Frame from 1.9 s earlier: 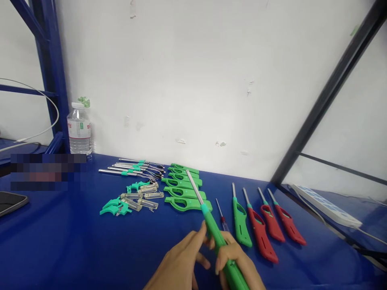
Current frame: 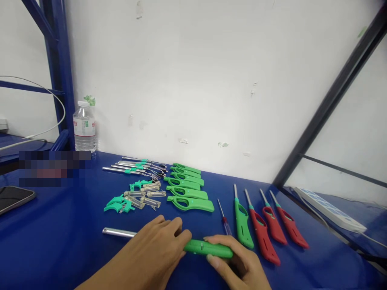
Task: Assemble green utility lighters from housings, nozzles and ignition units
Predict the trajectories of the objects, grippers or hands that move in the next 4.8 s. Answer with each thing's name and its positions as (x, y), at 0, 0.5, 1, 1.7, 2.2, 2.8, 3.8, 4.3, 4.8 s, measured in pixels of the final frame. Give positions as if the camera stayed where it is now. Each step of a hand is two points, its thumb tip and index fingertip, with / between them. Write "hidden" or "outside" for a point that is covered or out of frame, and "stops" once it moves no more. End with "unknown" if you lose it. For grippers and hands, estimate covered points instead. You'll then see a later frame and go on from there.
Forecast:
green utility lighter: (193, 246) (188, 250) (188, 252) (173, 241) (174, 241) (174, 241) stops
small screwdriver with red and clear handle: (224, 219) (224, 219) (224, 219) (224, 219) (224, 219) (224, 219) (238, 203) (228, 204) (220, 201)
left hand: (173, 246)/(187, 250) (158, 248)/(182, 244) (176, 254)/(184, 251) (143, 208)/(154, 211) (146, 208)/(152, 213) (143, 209)/(146, 217) (173, 212)/(181, 217) (184, 214)/(195, 215) (186, 220)/(199, 222)

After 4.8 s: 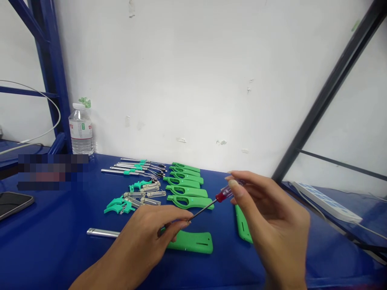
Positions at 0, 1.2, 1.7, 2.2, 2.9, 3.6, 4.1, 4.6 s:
green utility lighter: (179, 241) (189, 239) (158, 237) (159, 237) (143, 239) (142, 238) (143, 243) (139, 250)
small screwdriver with red and clear handle: (218, 199) (224, 211) (230, 216) (230, 216) (217, 215) (209, 215) (212, 219) (213, 221)
left hand: (186, 218)/(199, 220) (199, 232)/(211, 217) (202, 237)/(215, 223) (203, 237)/(217, 225) (191, 246)/(198, 234) (190, 246)/(197, 235) (191, 255)/(197, 247) (195, 252)/(200, 245)
right hand: (229, 184)/(229, 175) (222, 194)/(216, 189) (228, 198)/(217, 199) (230, 199)/(219, 199) (213, 197)/(219, 209) (204, 192)/(207, 212) (206, 196)/(203, 212) (203, 203)/(206, 210)

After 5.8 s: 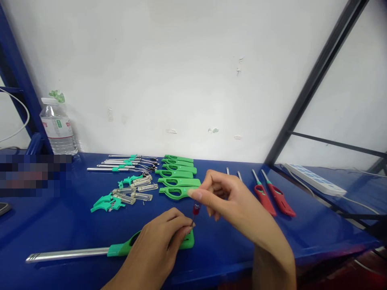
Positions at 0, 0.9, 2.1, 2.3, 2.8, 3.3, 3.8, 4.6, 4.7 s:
right hand: (185, 193)/(201, 203) (184, 197)/(203, 201) (188, 193)/(196, 205) (183, 198)/(207, 201) (184, 201)/(205, 205) (185, 200)/(201, 209) (189, 195)/(190, 204) (189, 195)/(193, 208) (187, 198)/(197, 210)

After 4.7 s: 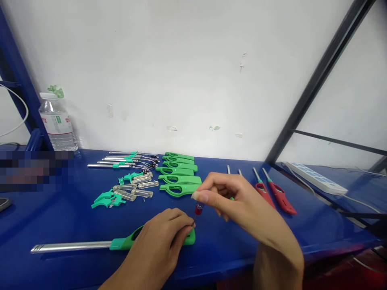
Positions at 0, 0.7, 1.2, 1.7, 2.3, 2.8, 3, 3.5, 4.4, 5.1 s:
green utility lighter: (131, 239) (134, 229) (129, 234) (148, 238) (169, 213) (172, 214) (174, 214) (164, 201) (158, 213) (178, 203)
small screwdriver with red and clear handle: (198, 211) (204, 212) (204, 196) (195, 207) (189, 213) stops
left hand: (187, 224)/(194, 234) (176, 238)/(188, 229) (172, 236)/(189, 227) (162, 239)/(182, 229) (169, 210)/(178, 199) (168, 213)/(180, 209) (167, 214)/(182, 205) (149, 201)/(161, 201) (171, 190)/(177, 189) (184, 208)/(183, 208)
right hand: (188, 195)/(198, 207) (184, 200)/(204, 206) (200, 179)/(210, 191) (209, 213)/(201, 204) (177, 223)/(179, 226) (177, 222)/(171, 221) (178, 221)/(174, 222) (181, 214)/(175, 196) (136, 283)/(139, 193) (168, 255)/(144, 198)

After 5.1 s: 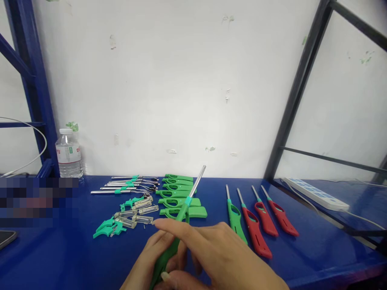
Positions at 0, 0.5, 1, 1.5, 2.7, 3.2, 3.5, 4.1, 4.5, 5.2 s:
green utility lighter: (177, 226) (180, 239) (215, 221) (228, 223) (225, 213) stops
green lighter housing half, inner side: (191, 214) (191, 214) (191, 214) (191, 214) (172, 229) (172, 234) (164, 254) (166, 260) stops
green lighter housing cover half: (191, 211) (191, 211) (191, 211) (191, 211) (172, 225) (173, 229) (164, 248) (167, 252) (209, 187) (206, 195)
metal nozzle with teal collar and wires: (118, 192) (118, 192) (118, 192) (118, 192) (115, 194) (116, 182) (117, 177) (119, 176) hidden hidden
left hand: (183, 232)/(183, 233) (185, 224)/(193, 226) (181, 239)/(179, 259) (159, 239)/(161, 254) (120, 196)/(118, 191) (120, 185)/(118, 180) (123, 180)/(121, 174) (127, 180)/(125, 174) unknown
right hand: (169, 283)/(149, 223) (179, 223)/(177, 225) (213, 209)/(213, 202) (219, 207)/(218, 199) (177, 239)/(180, 219) (175, 246)/(177, 224) (169, 271)/(170, 240) (168, 273)/(172, 248) (208, 188)/(215, 190) (207, 198)/(210, 192)

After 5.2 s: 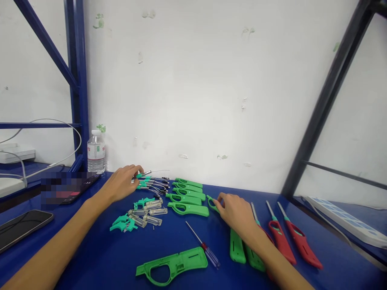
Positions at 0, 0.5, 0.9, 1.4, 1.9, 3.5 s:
metal nozzle with teal collar and wires: hidden (139, 176) (139, 176) (140, 177) (141, 177) (147, 177)

